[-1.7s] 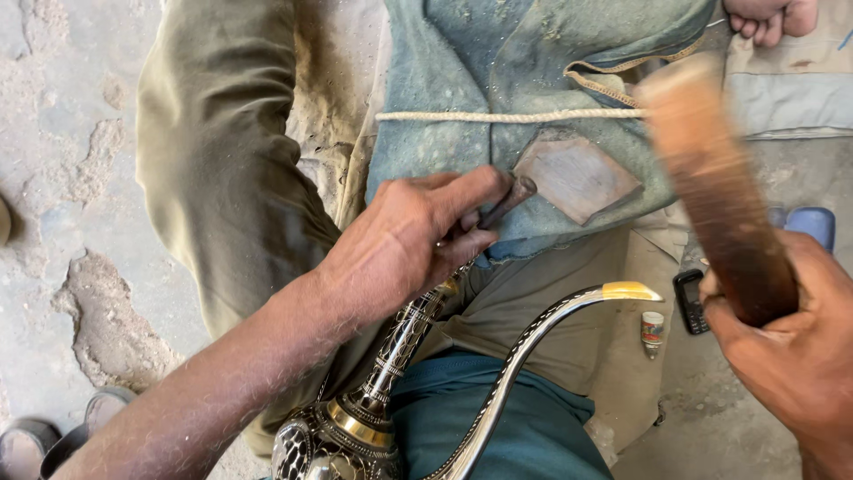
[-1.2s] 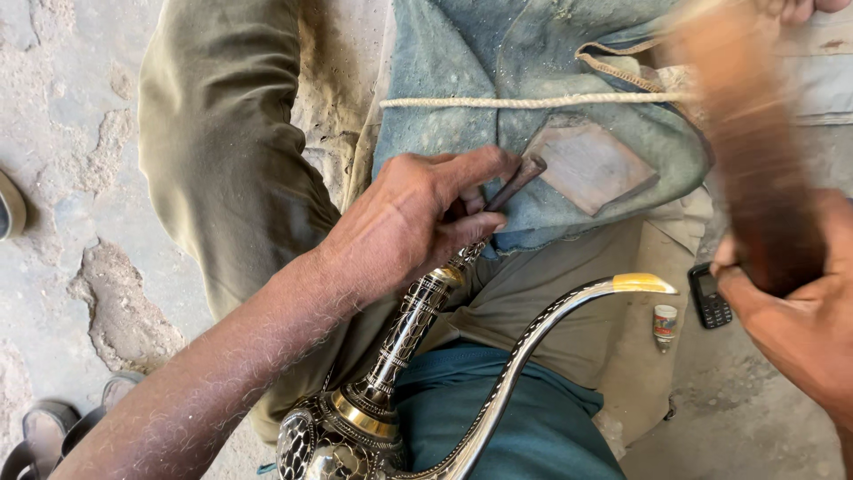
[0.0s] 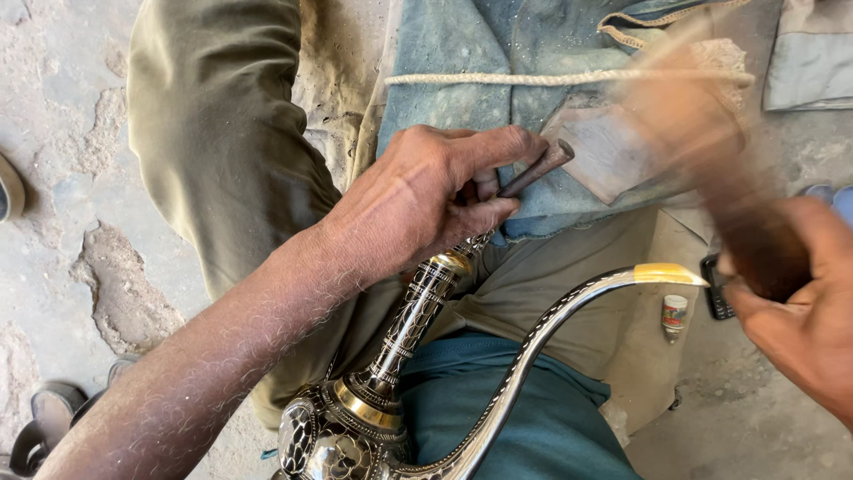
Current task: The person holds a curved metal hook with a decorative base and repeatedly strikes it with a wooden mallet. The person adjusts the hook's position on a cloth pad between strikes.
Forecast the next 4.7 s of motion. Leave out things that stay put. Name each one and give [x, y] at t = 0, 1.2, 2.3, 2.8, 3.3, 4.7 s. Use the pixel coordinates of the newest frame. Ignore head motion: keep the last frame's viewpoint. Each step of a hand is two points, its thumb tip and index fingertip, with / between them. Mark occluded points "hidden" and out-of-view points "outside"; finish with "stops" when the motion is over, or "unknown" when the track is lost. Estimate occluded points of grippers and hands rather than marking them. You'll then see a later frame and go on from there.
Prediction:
wooden mallet stick: [720, 167] [804, 152] [829, 241] [849, 177] [841, 251] [823, 115]
small metal chisel: [533, 172] [532, 171] [526, 157] [511, 155] [526, 156] [542, 157]
left hand: [511, 208]/[539, 150] [513, 215]/[532, 157] [509, 205]/[522, 139] [503, 201]/[504, 142] [509, 202]/[524, 140] [522, 204]/[546, 138]
right hand: [720, 263]/[739, 215] [737, 246]/[755, 227] [785, 195]/[786, 181] [780, 178]/[786, 167] [780, 236]/[793, 232] [755, 263]/[768, 229]

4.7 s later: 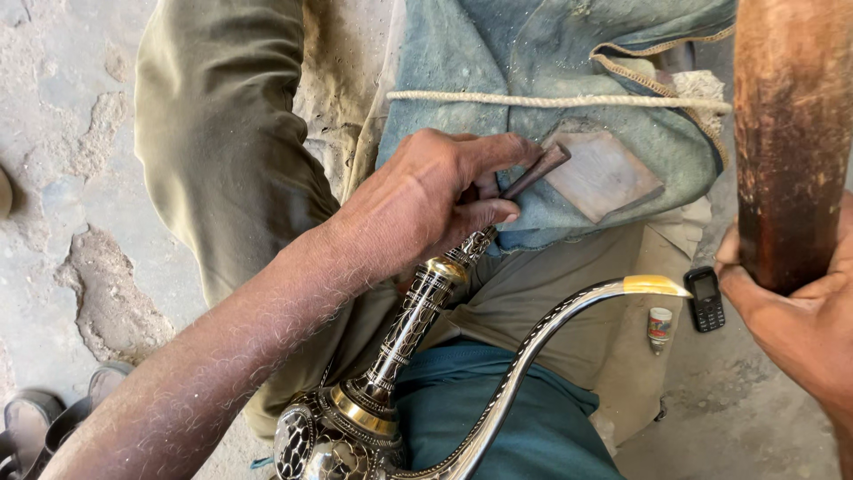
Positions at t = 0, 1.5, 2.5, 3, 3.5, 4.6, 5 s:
wooden mallet stick: [792, 140] [758, 141] [680, 179] [797, 302] [775, 154] [785, 148] [713, 183]
left hand: [514, 217]/[538, 156] [516, 208]/[533, 141] [506, 209]/[521, 141] [512, 208]/[515, 155] [518, 211]/[531, 148] [521, 205]/[543, 134] [520, 207]/[541, 136]
right hand: [733, 277]/[744, 245] [736, 249]/[758, 228] [733, 241]/[743, 231] [749, 254]/[765, 236] [730, 257]/[752, 244] [738, 271]/[759, 247] [750, 258]/[767, 250]

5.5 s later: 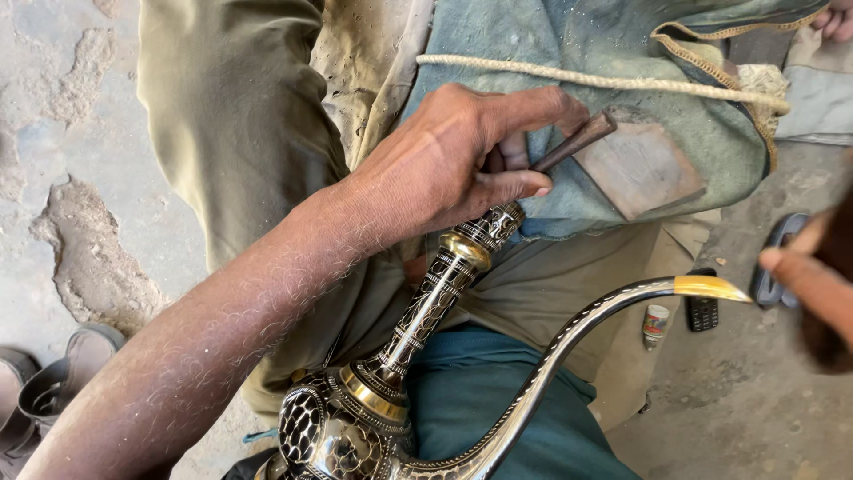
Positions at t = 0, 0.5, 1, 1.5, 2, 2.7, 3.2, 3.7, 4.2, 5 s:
wooden mallet stick: [834, 280] [730, 192] [832, 218] [842, 181] [622, 310] [736, 299] [753, 272] [699, 237] [690, 317] [699, 270]
small metal chisel: [570, 145] [568, 156] [555, 177] [554, 180] [466, 371] [467, 228] [571, 205] [591, 187] [365, 204] [415, 283]
ornate metal ewer with curved spout: [393, 363] [393, 362] [393, 364] [395, 364] [411, 331] [386, 363] [386, 362] [384, 356] [381, 346] [395, 359]
left hand: [549, 191]/[581, 114] [555, 196]/[590, 115] [538, 221]/[535, 175] [528, 210]/[528, 166] [479, 422]/[481, 349] [433, 250]/[474, 232] [528, 225]/[579, 187] [568, 210]/[616, 162] [336, 227]/[345, 193] [429, 334]/[400, 306]
right hand: [764, 267]/[776, 254] [754, 268]/[772, 272] [749, 268]/[767, 291] [739, 254]/[790, 212] [596, 291]/[608, 270] [636, 327]/[666, 298] [647, 323]/[673, 303] [683, 305]/[699, 299] [609, 307]/[644, 296] [625, 321]/[654, 295]

